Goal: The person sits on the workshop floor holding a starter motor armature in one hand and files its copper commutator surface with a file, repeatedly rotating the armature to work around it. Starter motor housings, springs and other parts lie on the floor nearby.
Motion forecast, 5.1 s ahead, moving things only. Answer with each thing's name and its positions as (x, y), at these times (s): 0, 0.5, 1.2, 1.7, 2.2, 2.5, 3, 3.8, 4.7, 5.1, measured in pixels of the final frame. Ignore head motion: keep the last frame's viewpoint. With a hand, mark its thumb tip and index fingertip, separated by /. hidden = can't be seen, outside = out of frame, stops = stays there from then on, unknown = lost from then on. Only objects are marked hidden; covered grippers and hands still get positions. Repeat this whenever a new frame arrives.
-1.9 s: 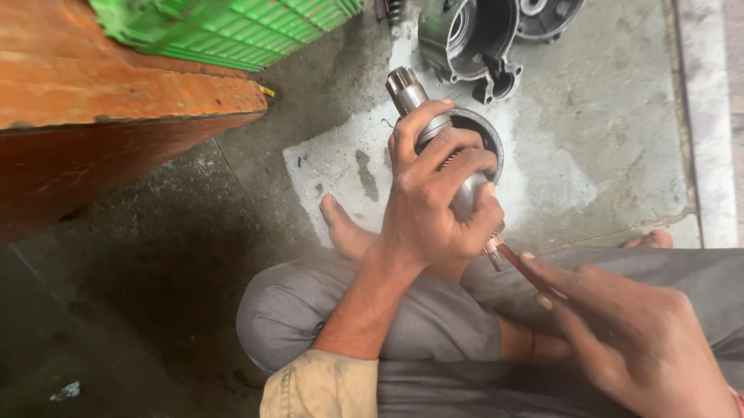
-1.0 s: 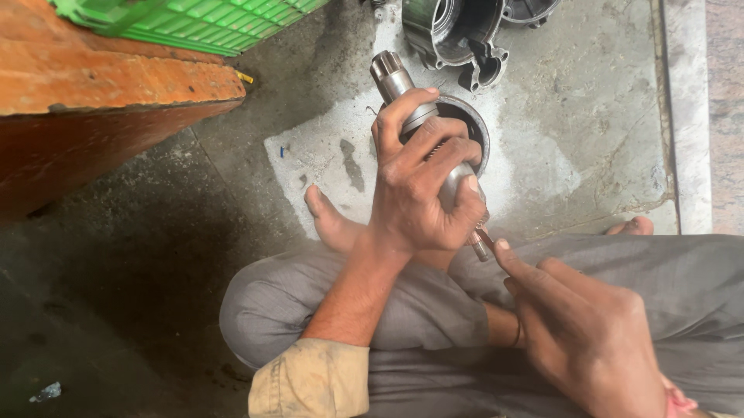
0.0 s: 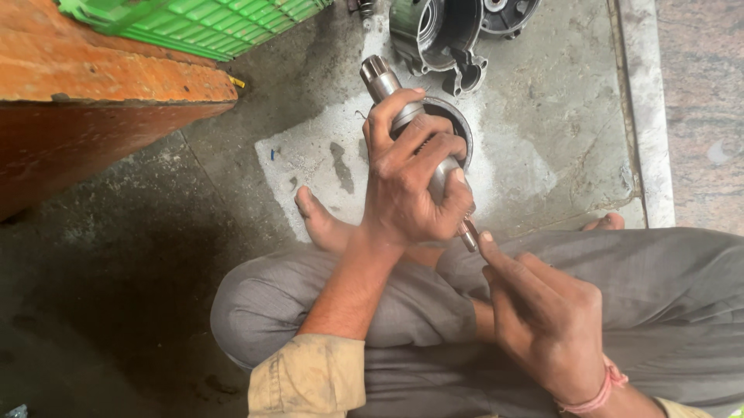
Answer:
thin red file blade: (502, 276) (514, 274) (522, 284) (529, 291) (522, 298) hidden hidden (520, 275) (514, 265) (572, 279)
right hand: (494, 276)/(483, 234) (507, 285)/(495, 242) (508, 292)/(484, 246) (518, 297)/(511, 252) (523, 309)/(496, 254) (520, 313)/(488, 250) (497, 279)/(476, 230) (514, 273)/(495, 231) (506, 261)/(489, 224) (475, 277)/(460, 241)

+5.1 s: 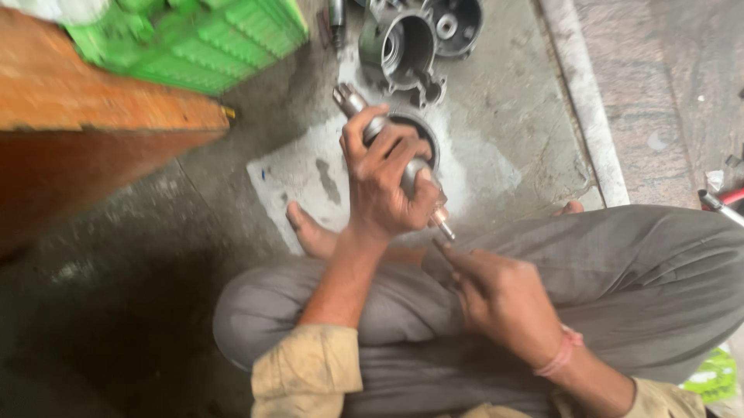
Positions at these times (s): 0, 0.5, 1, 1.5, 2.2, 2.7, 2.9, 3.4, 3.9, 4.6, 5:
starter motor armature: (398, 163) (395, 164) (393, 162) (393, 160) (390, 162) (388, 163) (387, 162) (383, 164) (382, 166) (382, 169) (380, 177)
thin red file blade: (535, 258) (621, 264) (502, 258) (503, 256) (496, 252) (487, 269) (479, 261) (469, 265) (467, 278) (452, 281) (529, 293)
left hand: (425, 177)/(426, 154) (426, 177)/(423, 161) (422, 173)/(417, 158) (419, 171)/(417, 156) (419, 171)/(416, 156) (414, 174)/(412, 157) (414, 173)/(412, 158) (410, 174)/(408, 157) (407, 176)/(406, 157) (408, 180)/(406, 158) (408, 191)/(409, 171)
right hand: (457, 272)/(439, 241) (649, 296)/(633, 258) (481, 250)/(476, 223) (473, 242)/(484, 231) (467, 233)/(476, 233) (462, 244)/(473, 248) (457, 237)/(466, 241) (451, 240)/(461, 248) (448, 245)/(455, 252) (434, 271)/(434, 262) (490, 282)/(503, 264)

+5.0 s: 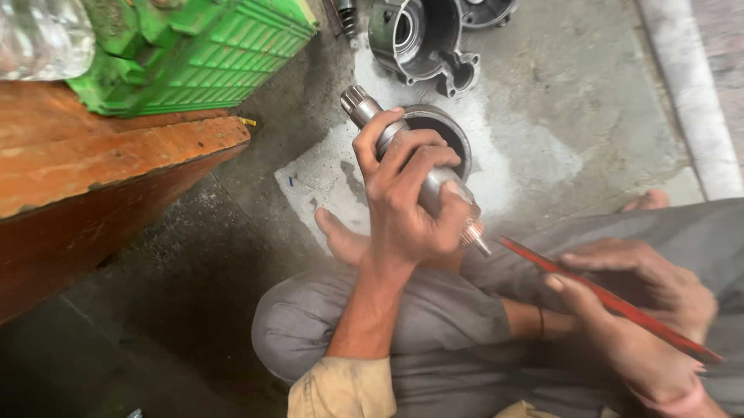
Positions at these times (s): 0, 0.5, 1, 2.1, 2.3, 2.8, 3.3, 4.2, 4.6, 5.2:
starter motor armature: (418, 173) (419, 181) (416, 177) (420, 165) (420, 165) (396, 152) (381, 138) (383, 133) (373, 126) (416, 152)
thin red file blade: (609, 300) (591, 309) (568, 312) (548, 285) (532, 280) (504, 252) (485, 237) (451, 200) (481, 222) (540, 263)
left hand: (451, 187)/(452, 163) (457, 203)/(457, 187) (451, 205)/(458, 177) (446, 179)/(449, 164) (444, 179)/(449, 164) (420, 158)/(434, 144) (402, 142)/(409, 135) (404, 139)/(411, 128) (394, 135)/(401, 122) (439, 157)/(446, 145)
right hand: (558, 283)/(575, 262) (559, 294)/(573, 293) (534, 299)/(546, 290) (512, 259)/(532, 262) (502, 249)/(517, 257) (488, 245)/(498, 244) (468, 227)/(479, 227) (472, 218)/(477, 220) (472, 203)/(478, 212) (508, 242)/(512, 237)

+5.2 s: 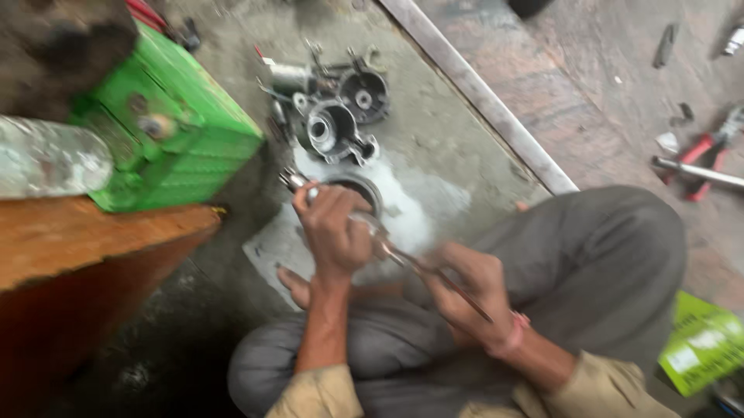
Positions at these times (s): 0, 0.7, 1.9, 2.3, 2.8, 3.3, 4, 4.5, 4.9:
thin red file blade: (448, 282) (434, 285) (439, 293) (439, 281) (424, 248) (426, 236) (430, 243) (435, 246) (441, 246)
right hand: (422, 271)/(423, 266) (413, 269)/(422, 271) (423, 279)/(424, 278) (413, 268)/(423, 267) (415, 241)/(428, 241) (415, 235)/(429, 236) (417, 234)/(427, 236) (420, 235)/(434, 239) (419, 241)/(432, 242)

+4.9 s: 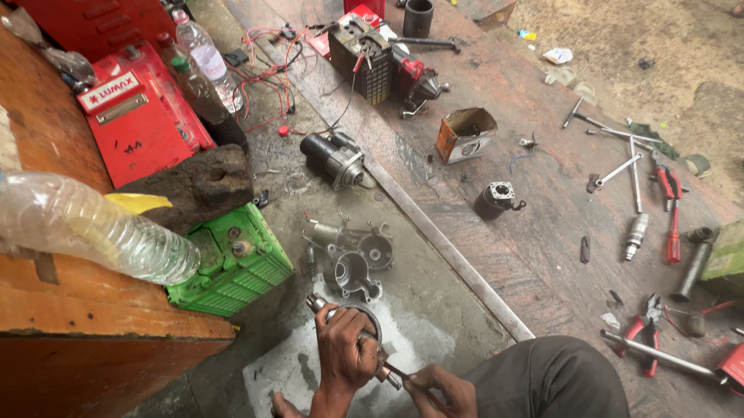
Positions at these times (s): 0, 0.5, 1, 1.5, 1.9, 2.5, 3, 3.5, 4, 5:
thin red file blade: (428, 391) (441, 399) (436, 396) (432, 405) (436, 399) (439, 395) (437, 393) (432, 403) outside outside
right hand: (408, 384)/(420, 385) (417, 388)/(420, 387) (416, 390)/(420, 391) (412, 392)/(419, 391) (414, 393)/(417, 391) (418, 389)/(424, 389) (415, 388)/(421, 391) (412, 395)/(418, 390) (429, 405)/(433, 398) (419, 404)/(416, 399)

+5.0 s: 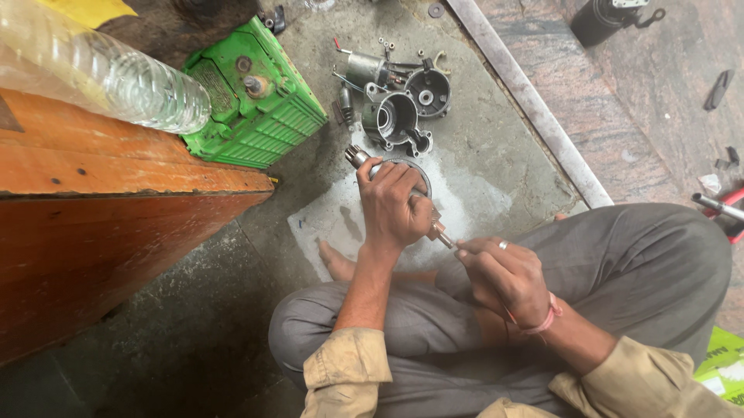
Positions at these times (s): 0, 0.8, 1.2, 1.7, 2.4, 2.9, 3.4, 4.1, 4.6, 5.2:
thin red file blade: (493, 293) (482, 267) (491, 269) (511, 283) (523, 281) (499, 279) (489, 284) (484, 287) (497, 301) (497, 267)
right hand: (468, 261)/(466, 257) (458, 246)/(469, 250) (466, 257)/(474, 256) (484, 273)/(494, 268) (492, 273)/(500, 266) (472, 260)/(484, 262) (469, 256)/(474, 262) (468, 263)/(470, 266) (466, 259)/(471, 262) (474, 252)/(486, 254)

